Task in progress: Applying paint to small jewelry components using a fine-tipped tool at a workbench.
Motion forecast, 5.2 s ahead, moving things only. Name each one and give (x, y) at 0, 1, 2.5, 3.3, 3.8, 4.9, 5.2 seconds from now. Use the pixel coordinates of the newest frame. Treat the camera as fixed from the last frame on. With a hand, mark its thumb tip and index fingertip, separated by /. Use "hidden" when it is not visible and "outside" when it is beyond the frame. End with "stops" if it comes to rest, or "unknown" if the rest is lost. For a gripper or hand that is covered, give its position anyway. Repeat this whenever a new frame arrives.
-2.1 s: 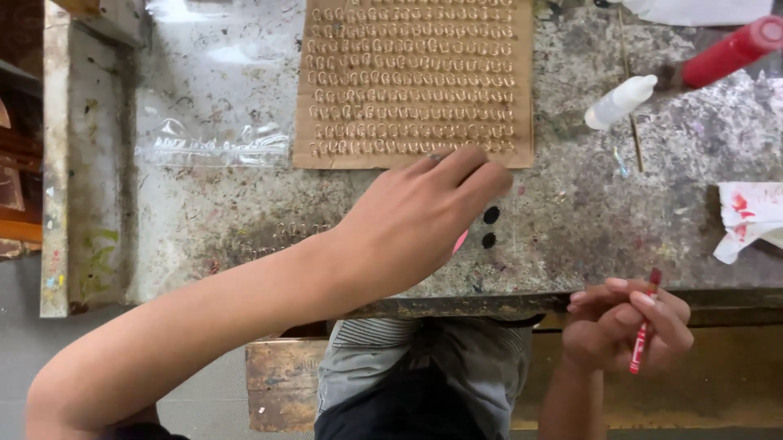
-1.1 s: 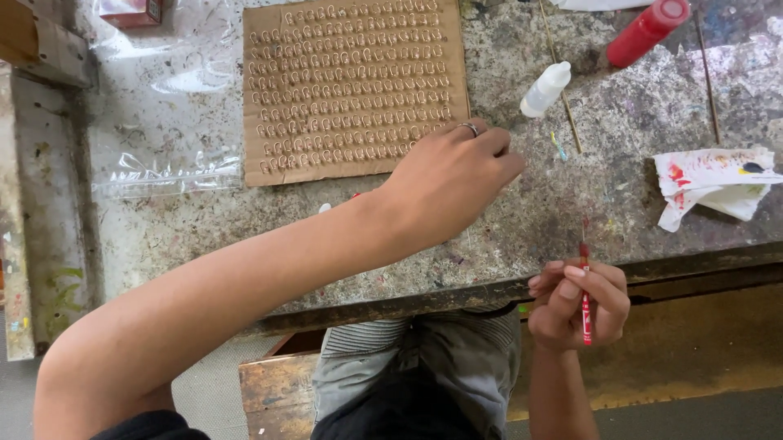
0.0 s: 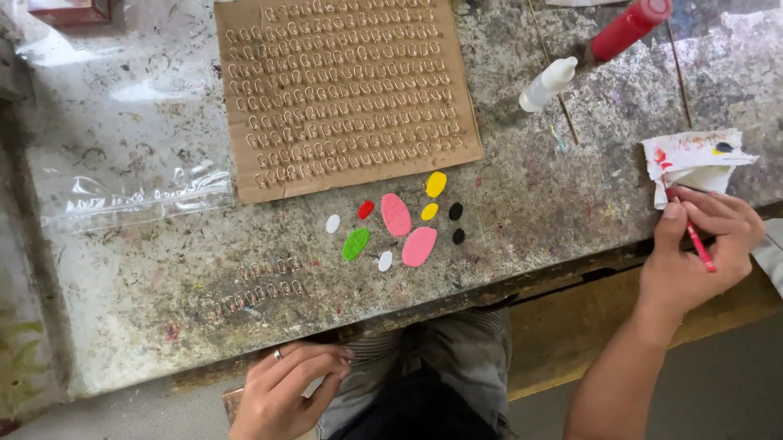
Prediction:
red fine-tipped paintbrush: (690, 229) (614, 260) (354, 233) (364, 315) (356, 353) (345, 358) (340, 361)
small gold jewelry piece: (347, 362) (328, 361) (291, 349) (284, 349) (280, 346) (287, 346) (288, 345)
left hand: (343, 366)/(342, 368) (322, 364)/(322, 363) (288, 348)/(279, 346) (278, 347)/(270, 348) (274, 345)/(268, 348) (278, 344)/(277, 342) (281, 344)/(277, 342)
right hand: (681, 200)/(687, 214) (590, 241)/(608, 233) (329, 232)/(336, 229) (338, 309)/(329, 313) (318, 348)/(324, 346) (308, 344)/(318, 350) (303, 352)/(313, 350)

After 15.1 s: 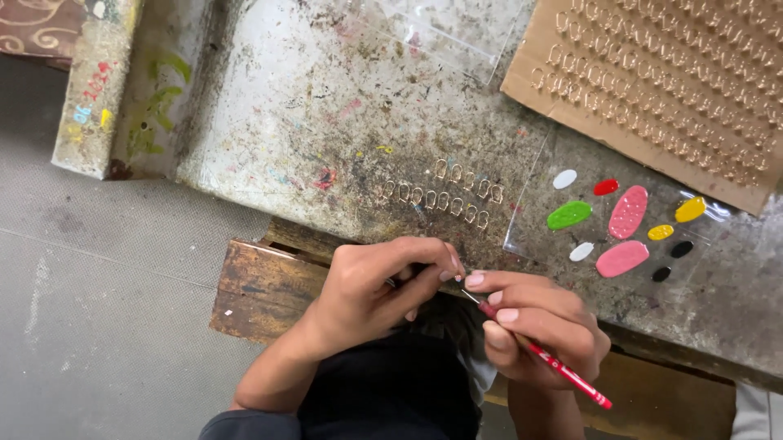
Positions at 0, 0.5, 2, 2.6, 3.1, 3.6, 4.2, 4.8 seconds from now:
red fine-tipped paintbrush: (538, 351) (634, 364) outside (757, 323) outside (554, 342) (542, 339) (538, 338)
left hand: (444, 269)/(449, 266) (452, 273)/(457, 275) (439, 274)/(434, 283) (439, 270)/(435, 272) (447, 265)/(453, 267) stops
right hand: (493, 328)/(510, 319) outside/(647, 344) (749, 312)/(773, 308) (714, 289)/(710, 293) (749, 340)/(751, 339) (499, 301)/(514, 307) (493, 303)/(502, 304) (485, 309)/(498, 306)

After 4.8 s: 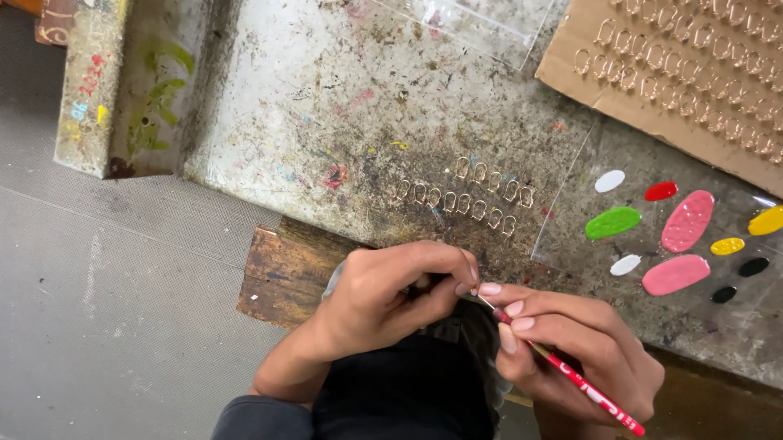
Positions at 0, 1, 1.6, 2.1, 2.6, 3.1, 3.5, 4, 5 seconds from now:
right hand: (504, 328)/(518, 326) (501, 329)/(518, 324) (503, 328)/(521, 325) (497, 334)/(517, 325) (497, 336)/(515, 325) (495, 341)/(513, 326) stops

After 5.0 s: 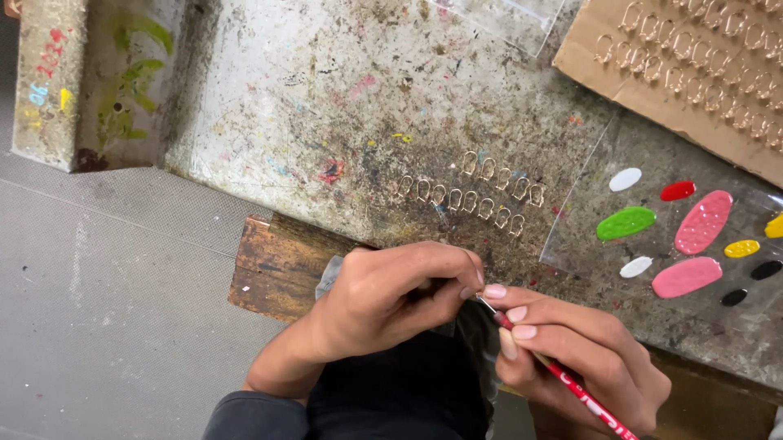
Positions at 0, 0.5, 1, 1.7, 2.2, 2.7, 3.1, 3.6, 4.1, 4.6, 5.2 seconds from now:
red fine-tipped paintbrush: (562, 373) (559, 372) (561, 372) (695, 420) outside outside outside outside outside outside (604, 374)
small gold jewelry piece: (480, 295) (478, 294) (478, 294) (482, 292) (442, 277) (454, 277) (480, 289) (484, 293) (484, 292) (488, 289) (496, 290)
left hand: (463, 286)/(471, 277) (464, 285)/(472, 277) (463, 286)/(473, 278) (469, 276)/(474, 279) (442, 267)/(429, 288) (454, 267)/(439, 280) (474, 283)/(465, 280) (473, 286)/(472, 290) (475, 285)/(460, 292) (475, 286)/(458, 291) (480, 298)/(462, 290)
right hand: (501, 347)/(520, 331) (501, 345)/(520, 331) (501, 349)/(523, 335) (658, 377)/(672, 388) outside outside outside (753, 216)/(777, 220) (745, 208)/(768, 211) (782, 289)/outside (536, 325)/(556, 328)

